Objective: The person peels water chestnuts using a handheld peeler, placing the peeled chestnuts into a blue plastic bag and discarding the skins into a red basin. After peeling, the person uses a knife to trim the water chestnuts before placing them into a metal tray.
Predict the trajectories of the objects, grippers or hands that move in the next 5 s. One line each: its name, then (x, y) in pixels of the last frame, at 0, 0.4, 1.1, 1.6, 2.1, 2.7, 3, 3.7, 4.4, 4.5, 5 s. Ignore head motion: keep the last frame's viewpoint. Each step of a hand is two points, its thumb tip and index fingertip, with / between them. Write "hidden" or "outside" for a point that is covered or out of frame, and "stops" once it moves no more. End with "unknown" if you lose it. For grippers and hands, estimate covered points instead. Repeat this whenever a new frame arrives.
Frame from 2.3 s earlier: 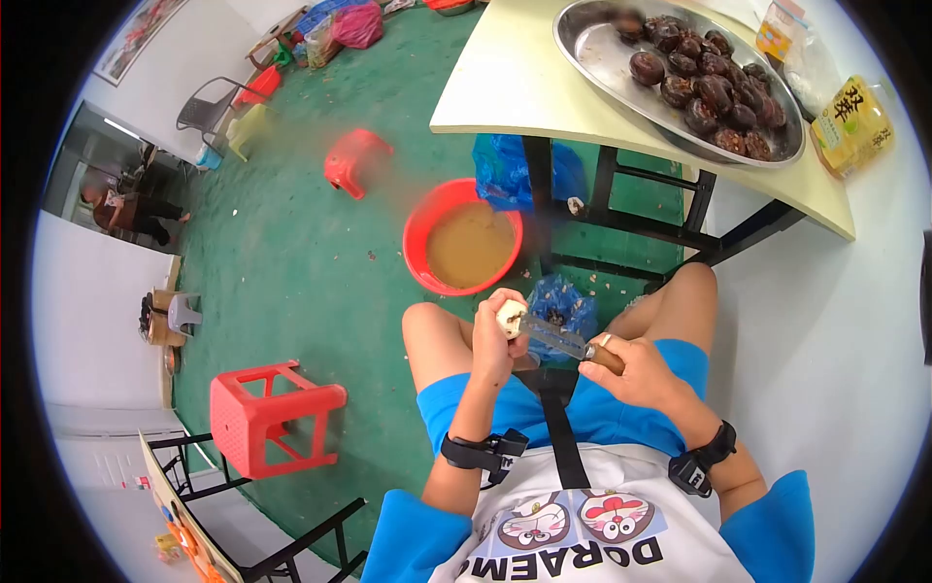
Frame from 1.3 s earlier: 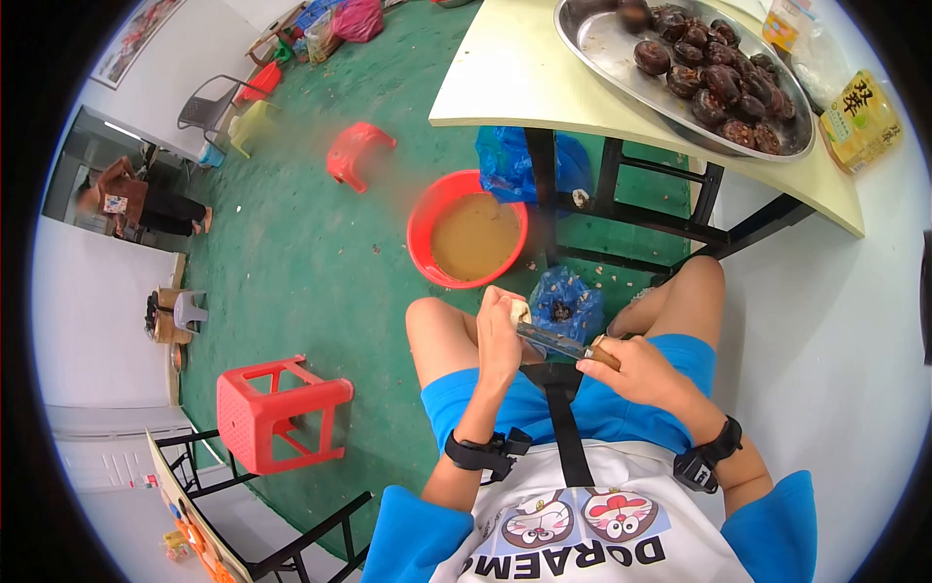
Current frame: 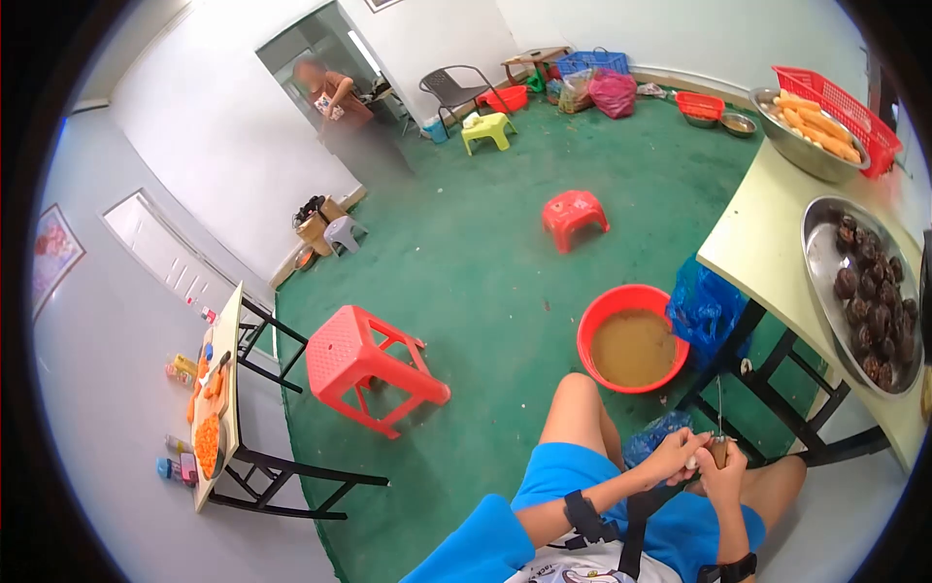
wooden-handled metal peeler: (719, 431) (721, 424) (715, 429) (710, 429) (701, 455) (690, 463) (688, 465) (699, 454) (695, 457) (690, 461) (685, 462)
peeled white water chestnut: (692, 462) (692, 450) (697, 447) (697, 447) (667, 406) (670, 417) (668, 418) (673, 420) (675, 410) stops
left hand: (706, 430)/(699, 447) (703, 421)/(698, 448) (698, 432)/(702, 445) (695, 430)/(703, 444) (655, 384)/(680, 397) (666, 394)/(676, 405) (661, 394)/(667, 404) (666, 401)/(668, 410) (663, 397)/(686, 402) (660, 397)/(683, 402) (657, 403)/(667, 401)
right hand: (699, 450)/(707, 448) (701, 446)/(703, 449) (699, 456)/(706, 446) (700, 457)/(711, 438) (704, 476)/(711, 464) (698, 483)/(702, 472) (695, 486)/(699, 472) (701, 474)/(706, 464) (700, 475)/(700, 472) (692, 482)/(695, 477) (688, 483)/(690, 479)

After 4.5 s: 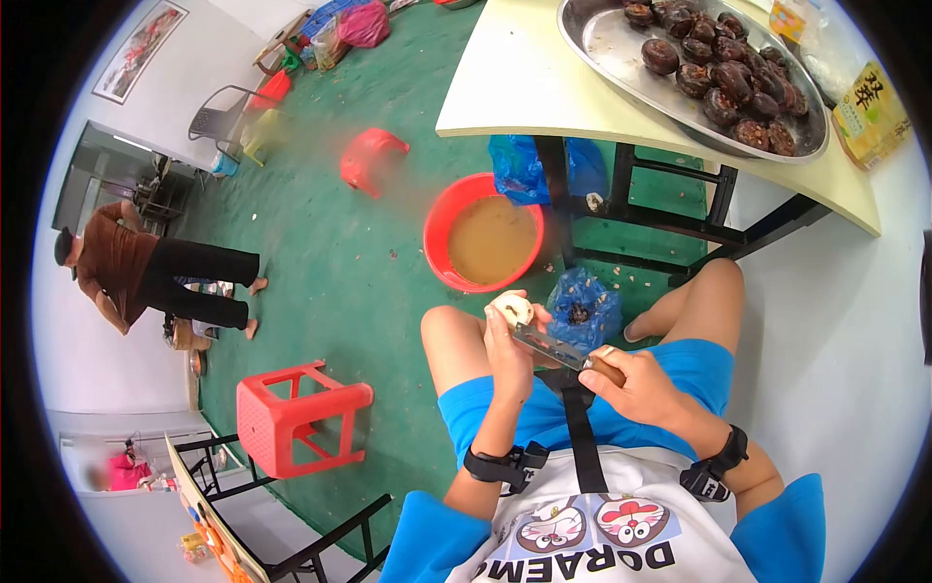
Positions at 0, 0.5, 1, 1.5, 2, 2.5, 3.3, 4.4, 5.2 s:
wooden-handled metal peeler: (569, 354) (565, 357) (563, 354) (572, 347) (569, 354) (569, 352) (580, 342) (575, 363) (589, 332)
peeled white water chestnut: (514, 309) (512, 315) (516, 310) (521, 307) (521, 312) (524, 313) (519, 314) (520, 327) (523, 323)
left hand: (487, 306)/(523, 291) (487, 315)/(503, 302) (495, 313)/(505, 301) (500, 306)/(516, 291) (494, 309)/(530, 291) (506, 310)/(535, 307) (493, 299)/(530, 306) (498, 305)/(523, 322) (497, 300)/(530, 318)
right hand: (585, 377)/(590, 364) (582, 380)/(586, 369) (577, 379)/(583, 367) (586, 368)/(601, 377) (582, 374)/(590, 377) (580, 376)/(591, 382) (590, 365)/(596, 357) (591, 384)/(600, 369) (596, 357)/(603, 346)

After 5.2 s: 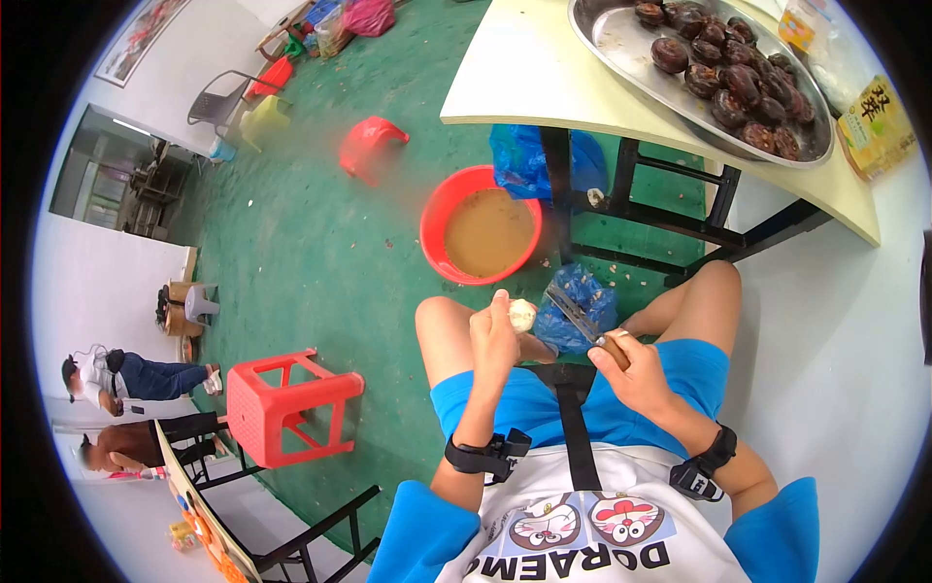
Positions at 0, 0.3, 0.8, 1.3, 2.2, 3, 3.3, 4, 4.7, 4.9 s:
wooden-handled metal peeler: (588, 326) (582, 322) (560, 354) (562, 357) (575, 337) (578, 271) (574, 264) (569, 268) (571, 282) (559, 270)
peeled white water chestnut: (521, 315) (523, 304) (505, 310) (507, 316) (508, 313) (534, 311) (526, 306) (543, 309) (526, 301) (513, 300)
left hand: (496, 291)/(528, 311) (504, 287)/(529, 304) (483, 291)/(508, 290) (490, 296)/(507, 296) (487, 295)/(507, 291) (517, 298)/(535, 287) (512, 298)/(529, 291) (525, 299)/(548, 303) (508, 293)/(523, 292) (498, 293)/(511, 291)
right hand: (594, 352)/(601, 342) (588, 349)/(591, 343) (578, 374)/(583, 359) (580, 374)/(587, 364) (586, 361)/(591, 352) (574, 307)/(576, 301) (583, 302)/(587, 292) (582, 306)/(583, 294) (585, 292)/(590, 289) (562, 293)/(575, 289)

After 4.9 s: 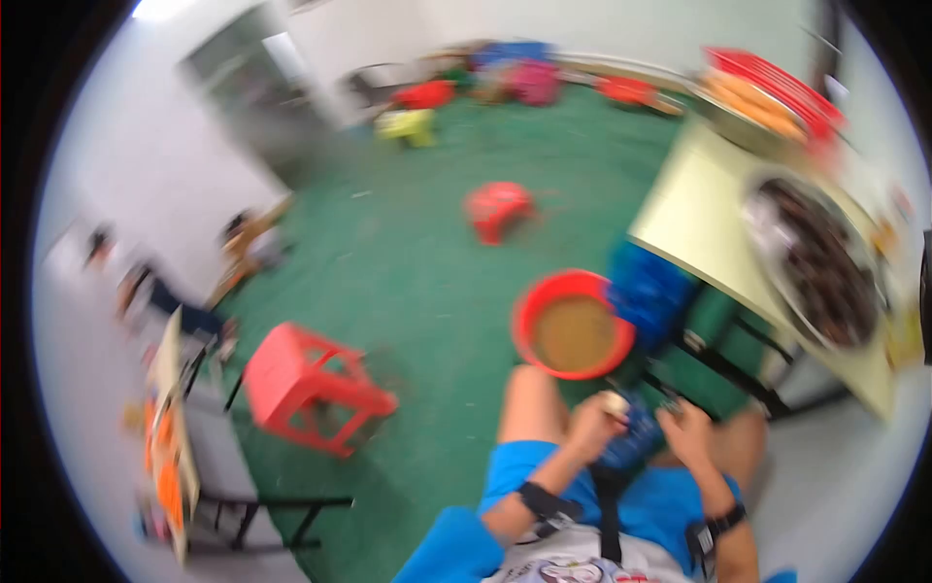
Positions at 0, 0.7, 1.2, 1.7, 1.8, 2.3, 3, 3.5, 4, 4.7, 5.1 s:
wooden-handled metal peeler: (667, 396) (651, 415) (693, 393) (740, 370) (780, 330) (820, 137) (795, 96) (897, 213) (871, 389) (770, 395) (701, 400)
peeled white water chestnut: (615, 405) (661, 417) (669, 430) (710, 402) (753, 367) (809, 145) (753, 119) (753, 119) hidden hidden hidden
dark unpeeled water chestnut: (796, 259) (796, 259) (796, 259) (796, 259) (796, 259) (796, 259) (796, 259) (796, 259) (772, 292) (720, 351) (675, 416)
left hand: (608, 396)/(617, 398) (657, 410)/(667, 416) (669, 407)/(681, 413) (649, 404)/(652, 399) (645, 413)/(641, 400) (632, 373)/(626, 375) (633, 351)/(629, 361) (741, 286)/(728, 301) (779, 259)/(775, 248) (732, 327)/(728, 348) (677, 395)/(690, 419)
right hand: (663, 414)/(670, 415) (658, 428)/(668, 411) (682, 423)/(656, 438) (720, 403)/(708, 408) (761, 373)/(750, 369) (802, 142)/(812, 154) (786, 111)/(790, 123) (885, 240)/(888, 263) (843, 421)/(843, 428) (747, 423)/(748, 423) (682, 421)/(689, 419)

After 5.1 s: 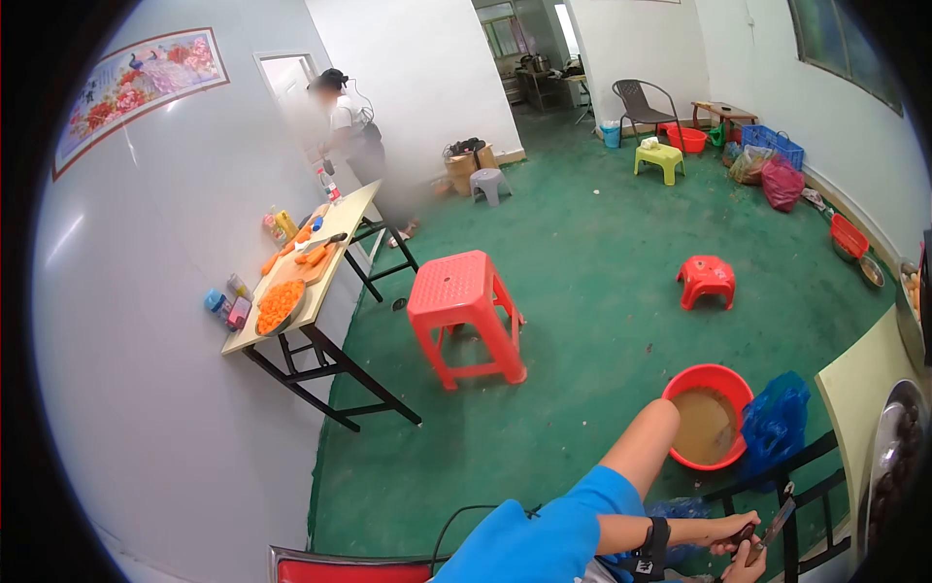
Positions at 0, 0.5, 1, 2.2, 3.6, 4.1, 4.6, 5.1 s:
wooden-handled metal peeler: (770, 532) (767, 520) (763, 517) (747, 506) (757, 509) (763, 510) (755, 519) (751, 517)
dark unpeeled water chestnut: (743, 535) (736, 539) (742, 530) hidden hidden hidden (714, 522) (718, 526)
left hand: (757, 519)/(749, 545) (756, 513)/(739, 546) (751, 508)/(739, 535) (739, 496)/(728, 515) (741, 497)/(718, 520) (745, 500)/(722, 518) (744, 491)/(721, 530) (743, 506)/(722, 529)
right hand: (750, 539)/(751, 543) (747, 526)/(744, 531) (743, 527)/(744, 528) (733, 517)/(731, 524) (731, 520)/(730, 524) (735, 519)/(734, 522) (728, 525)/(730, 523) (733, 526)/(734, 528)

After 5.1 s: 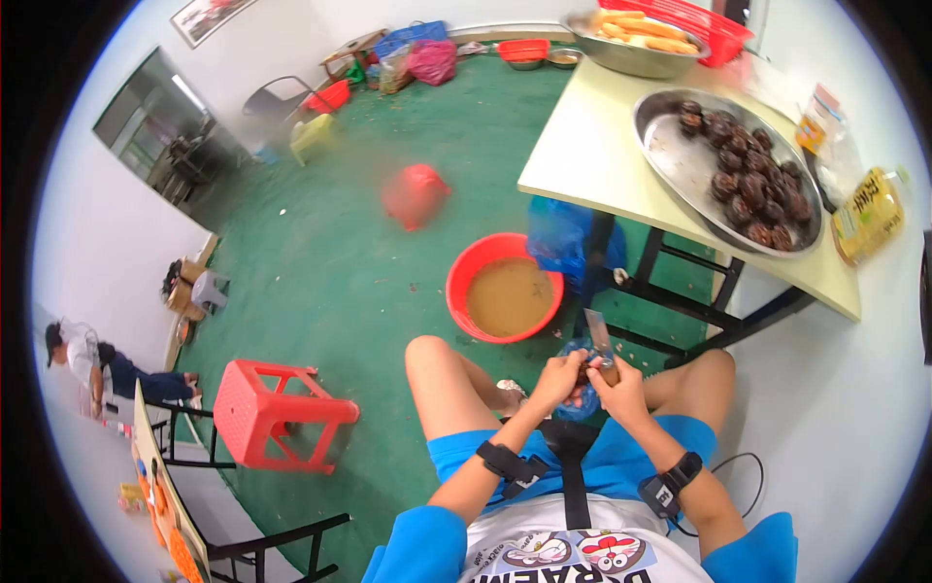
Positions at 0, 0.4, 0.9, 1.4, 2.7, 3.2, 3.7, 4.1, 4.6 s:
wooden-handled metal peeler: (601, 345) (614, 341) (601, 350) (601, 353) (632, 340) (608, 346) (621, 351) (601, 343) (605, 346)
left hand: (582, 346)/(587, 378) (583, 349)/(594, 374) (575, 340)/(589, 346) (578, 354)/(585, 341) (571, 344)/(591, 359) (578, 346)/(593, 363) (582, 351)/(593, 367) (576, 346)/(591, 367) (568, 347)/(585, 366)
right hand: (592, 370)/(596, 368) (601, 367)/(602, 369) (588, 379)/(593, 357) (590, 367)/(591, 367) (607, 356)/(601, 362) (594, 365)/(596, 366) stops

